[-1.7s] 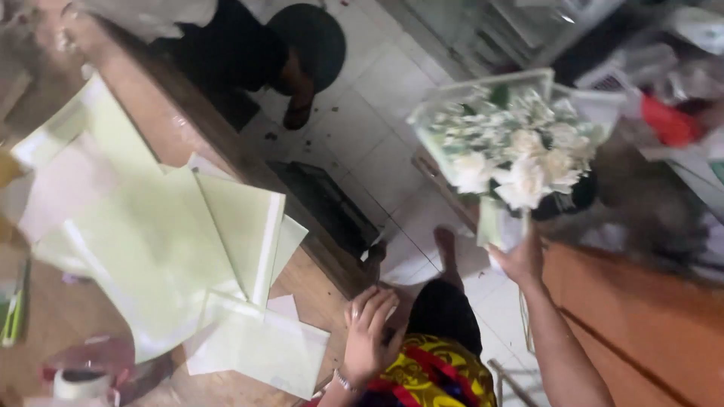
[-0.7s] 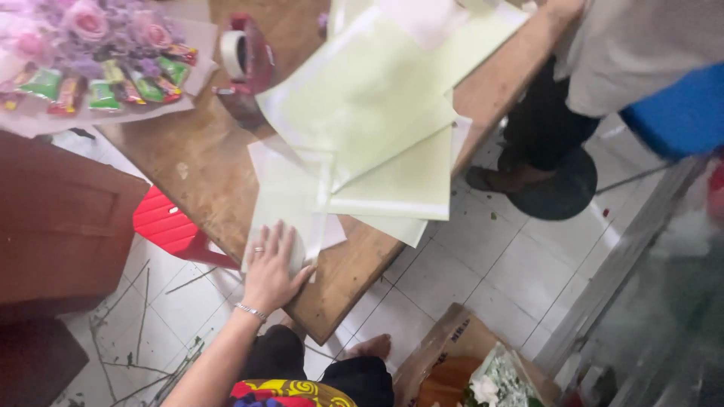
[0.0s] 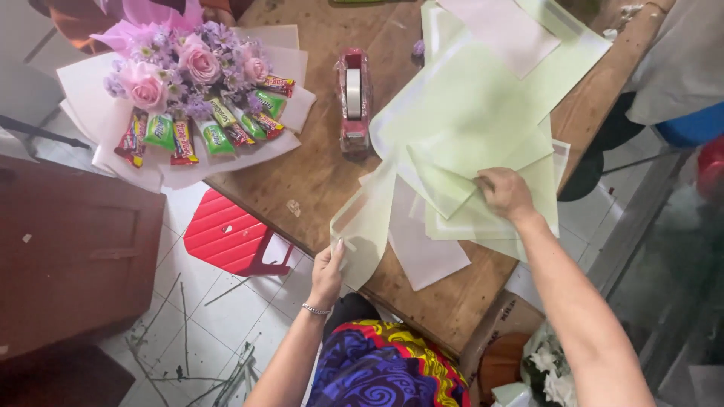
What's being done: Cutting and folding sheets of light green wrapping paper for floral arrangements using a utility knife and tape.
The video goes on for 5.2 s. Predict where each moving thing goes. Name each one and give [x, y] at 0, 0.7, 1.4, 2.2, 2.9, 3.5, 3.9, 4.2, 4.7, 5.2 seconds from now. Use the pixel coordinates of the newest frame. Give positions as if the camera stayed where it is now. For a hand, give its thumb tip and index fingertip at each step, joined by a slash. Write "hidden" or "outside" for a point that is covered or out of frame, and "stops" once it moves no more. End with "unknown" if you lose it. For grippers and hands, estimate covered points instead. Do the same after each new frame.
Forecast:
small light green paper sheet: [364, 220] [359, 237] [399, 253] [460, 32] [412, 61] stops
small light green paper sheet: [447, 187] [410, 269] [435, 226] [469, 12] [420, 73] stops
large light green wrapping sheet: [481, 102] [481, 102] [481, 102] [481, 102] [498, 107] [484, 160] [464, 224] [466, 218] [476, 216] [465, 217]
stack of light green wrapping sheets: hidden hidden hidden hidden [496, 111] [482, 165] [460, 229] [460, 220] [469, 216] [458, 219]
left hand: [341, 244]/[353, 252] [362, 266]/[360, 251] [442, 312]/[442, 280] [346, 191]/[344, 168] [402, 165]/[386, 158] [379, 195]/[405, 192] [446, 231]/[454, 200] [457, 190]/[464, 157] [443, 177]/[436, 148] [368, 298]/[369, 275]
right hand: [480, 176]/[480, 179] [368, 260]/[373, 265] [458, 252]/[447, 255] [485, 11]/outside [403, 187]/[419, 160] [438, 269]/[437, 276] [408, 333]/[408, 340] [410, 326]/[411, 331] [420, 341]/[417, 349] [386, 326]/[387, 324]

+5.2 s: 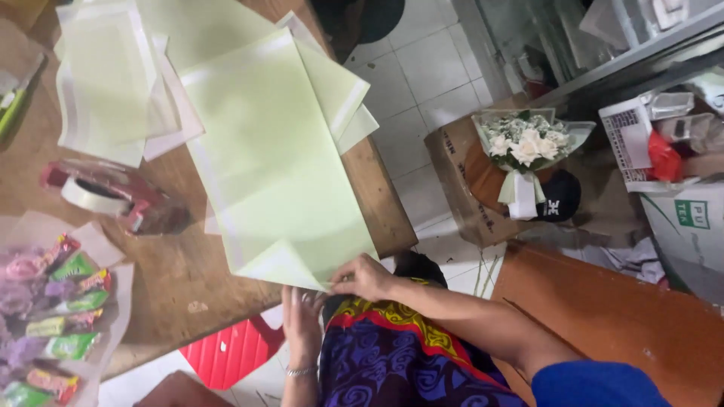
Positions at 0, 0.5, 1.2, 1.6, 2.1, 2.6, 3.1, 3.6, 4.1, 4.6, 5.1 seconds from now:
large light green wrapping sheet: [277, 158] [283, 172] [286, 224] [261, 223] [265, 232] [266, 222] [264, 214] [259, 227] stops
stack of light green wrapping sheets: [277, 164] [281, 176] [280, 237] [265, 231] [266, 246] [266, 235] [264, 228] [258, 243] stops
left hand: [291, 293]/[281, 274] [306, 294]/[290, 292] [284, 317]/[286, 315] [297, 306]/[296, 306] [303, 306]/[288, 297] [308, 303]/[288, 294] [311, 297]/[294, 290] [310, 299]/[291, 290] [311, 300]/[295, 293] [316, 292]/[302, 287] [306, 301]/[291, 295]
right hand: [329, 289]/[332, 286] [312, 266]/[331, 278] [404, 225]/[418, 219] [336, 286]/[346, 266] [324, 294]/[310, 288] [324, 298]/[315, 285] [318, 304]/[311, 287] [319, 307]/[312, 288] [339, 281]/[329, 273] [318, 315]/[311, 299] [312, 319]/[307, 303]

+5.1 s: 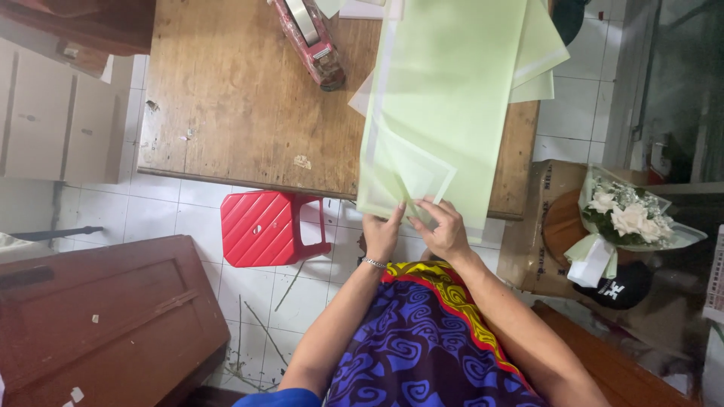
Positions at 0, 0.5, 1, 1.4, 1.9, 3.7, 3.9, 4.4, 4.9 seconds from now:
large light green wrapping sheet: [441, 102] [475, 110] [523, 98] [541, 101] [526, 100] [528, 111] [530, 101] [473, 116] [486, 109]
stack of light green wrapping sheets: [436, 113] [426, 110] [438, 100] [443, 96] [424, 92] outside [384, 1] stops
left hand: [410, 203]/[395, 194] [465, 182]/[462, 162] [503, 155]/[479, 127] [499, 148]/[481, 126] [463, 106]/[454, 111] outside [453, 98]/[445, 71] [417, 229]/[412, 226] [396, 241]/[407, 216]
right hand: [410, 218]/[415, 203] [474, 206]/[494, 200] [575, 222]/[602, 224] [598, 235]/[623, 241] [514, 226]/[543, 211] [599, 221]/[701, 217] [551, 216]/[651, 205] [427, 206]/[407, 174] [533, 155]/[553, 129]

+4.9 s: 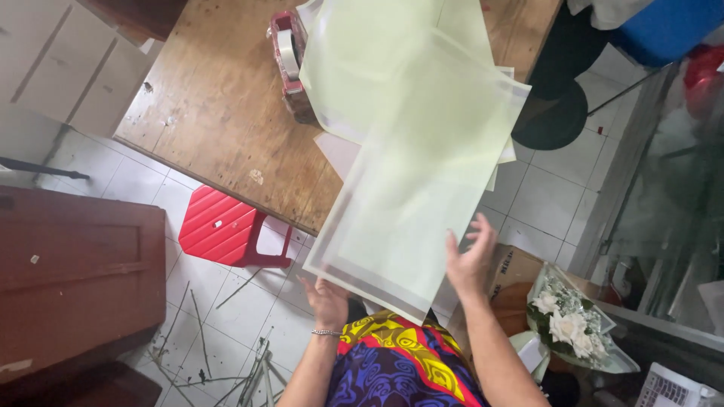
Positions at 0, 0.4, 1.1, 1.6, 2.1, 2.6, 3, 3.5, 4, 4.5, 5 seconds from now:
large light green wrapping sheet: [419, 181] [418, 199] [392, 225] [444, 191] [388, 187] [390, 193] stops
left hand: [308, 274]/[331, 255] [351, 270]/[352, 270] [270, 241]/[271, 248] [319, 168]/[316, 175] [327, 165]/[325, 163] [316, 237]/[317, 247] [312, 234]/[325, 244] [321, 245]/[324, 248] [322, 245]/[325, 249] [320, 245]/[324, 250] [328, 239]/[330, 247]
right hand: [443, 234]/[468, 217] [469, 225]/[473, 225] [505, 220]/[514, 219] [533, 225]/[540, 214] [353, 228]/[339, 213] [333, 248]/[328, 226] [333, 249]/[331, 227] [330, 248]/[332, 246] stops

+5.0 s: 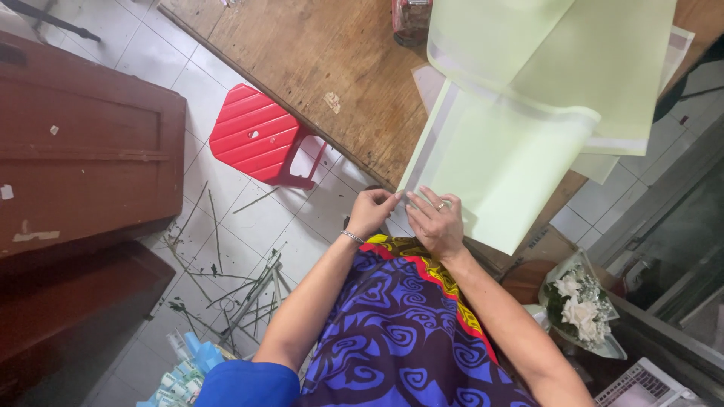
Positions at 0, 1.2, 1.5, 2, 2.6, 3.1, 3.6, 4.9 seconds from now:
large light green wrapping sheet: [498, 164] [467, 171] [469, 177] [471, 184] [472, 189] [473, 184] [469, 185] [550, 146]
left hand: [400, 194]/[398, 201] [379, 209]/[380, 216] [383, 218]/[385, 225] [382, 222]/[383, 230] [386, 225]/[386, 232] [386, 228]/[387, 232] [398, 197]/[388, 183] [415, 97]/[416, 95]
right hand: [408, 209]/[407, 208] [515, 259]/[552, 223] [473, 256]/[531, 242] [518, 255]/[553, 246] [546, 211]/[576, 198] [531, 190]/[558, 173] [510, 191]/[557, 176] [598, 166]/[613, 148]

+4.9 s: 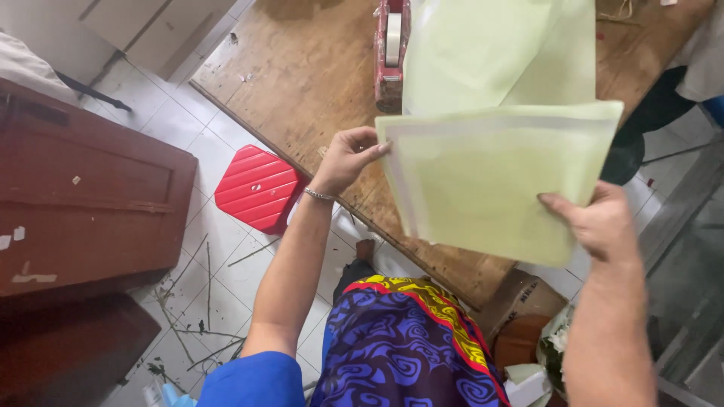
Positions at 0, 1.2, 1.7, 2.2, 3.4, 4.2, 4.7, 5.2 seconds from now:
large light green wrapping sheet: [498, 181] [497, 154] [489, 188] [496, 180] [456, 199] [443, 210] stops
left hand: [386, 142]/[388, 142] [414, 140]/[414, 125] [423, 164]/[422, 145] [454, 147]/[444, 139] [411, 249]/[411, 251] [388, 249]/[387, 248] [389, 246]/[388, 246] [397, 273]/[394, 274]
right hand: [541, 197]/[553, 184] [513, 215]/[520, 203] [511, 208]/[517, 201] [485, 245]/[495, 239] [454, 256]/[447, 259] [449, 218]/[469, 177] [448, 218]/[469, 170] [449, 219]/[471, 170]

